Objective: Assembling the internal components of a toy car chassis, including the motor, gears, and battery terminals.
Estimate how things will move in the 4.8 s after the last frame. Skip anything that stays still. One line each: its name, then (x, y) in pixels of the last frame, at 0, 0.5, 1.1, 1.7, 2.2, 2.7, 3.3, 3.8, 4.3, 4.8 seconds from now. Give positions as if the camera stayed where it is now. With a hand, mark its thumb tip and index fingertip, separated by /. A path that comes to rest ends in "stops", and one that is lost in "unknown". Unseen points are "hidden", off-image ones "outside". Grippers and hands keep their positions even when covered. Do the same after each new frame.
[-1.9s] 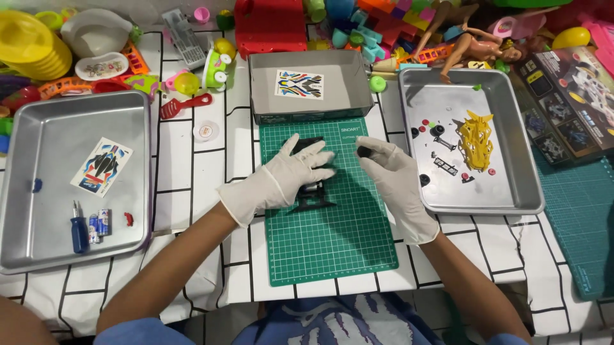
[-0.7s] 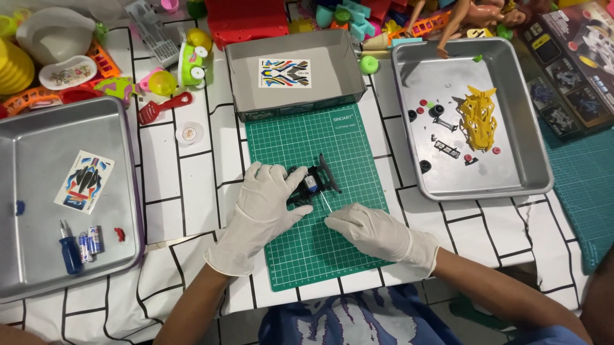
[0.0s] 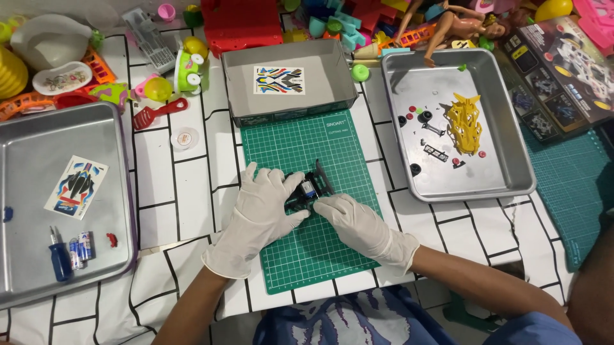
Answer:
black toy car chassis with motor: (303, 191) (303, 191) (308, 190) (305, 204) (291, 201) (304, 205) (306, 205) (310, 211) (306, 205) (308, 205)
black wheel with metal axle: (317, 199) (320, 202) (324, 205) (311, 222) (313, 225) (314, 227) (318, 225) stops
small green gear: (420, 110) (420, 110) hidden hidden (390, 110) hidden hidden hidden hidden hidden
left hand: (304, 216)/(300, 177) (306, 216)/(299, 178) (325, 217)/(299, 171) (314, 236)/(306, 194) (318, 228)/(307, 221) (313, 237)/(297, 188) (309, 238)/(299, 194) (304, 233)/(299, 201) (302, 235)/(316, 183) (306, 233)/(315, 186)
right hand: (332, 208)/(315, 204) (331, 212)/(316, 207) (420, 115)/(417, 101) (416, 117)/(415, 115) (393, 117)/(387, 105) (318, 189)/(303, 173) (317, 189)/(305, 178) (316, 188)/(310, 185) (333, 235)/(326, 213) (327, 232)/(322, 218)

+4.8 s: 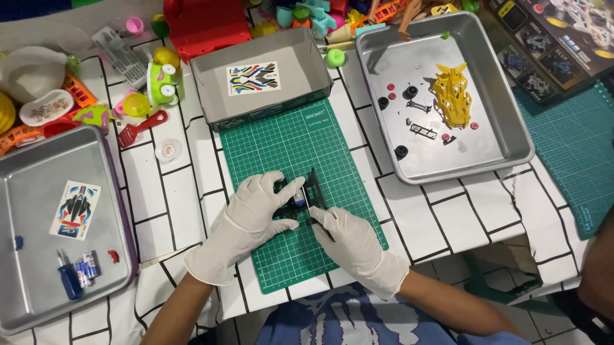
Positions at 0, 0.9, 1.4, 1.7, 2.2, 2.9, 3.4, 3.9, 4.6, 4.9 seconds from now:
black wheel with metal axle: (313, 219) (320, 214) (328, 206) (327, 203) (325, 198) (318, 202) (306, 216) (306, 218) (303, 225) (303, 226)
small green gear: hidden (301, 182) (303, 179) (303, 178) (302, 179) (301, 179) (306, 186) (305, 189) (300, 196) (301, 196)
black wheel: (401, 151) (401, 151) (401, 151) (401, 151) (401, 151) (401, 151) (401, 151) (378, 132) (303, 184) (304, 185)
left hand: (295, 229)/(299, 181) (304, 227)/(299, 177) (309, 221)/(296, 177) (310, 220)/(297, 174) (309, 220)/(297, 174) (323, 232)/(294, 172) (305, 226)/(301, 178) (305, 228)/(301, 182) (313, 231)/(295, 185) (314, 232)/(295, 187)
right hand: (318, 225)/(311, 211) (318, 220)/(321, 206) (325, 210)/(327, 196) (324, 208)/(326, 195) (324, 207)/(328, 201) (328, 209)/(326, 174) (409, 156)/(401, 139) (378, 144)/(370, 124) (303, 191)/(298, 179) (306, 192)/(299, 179)

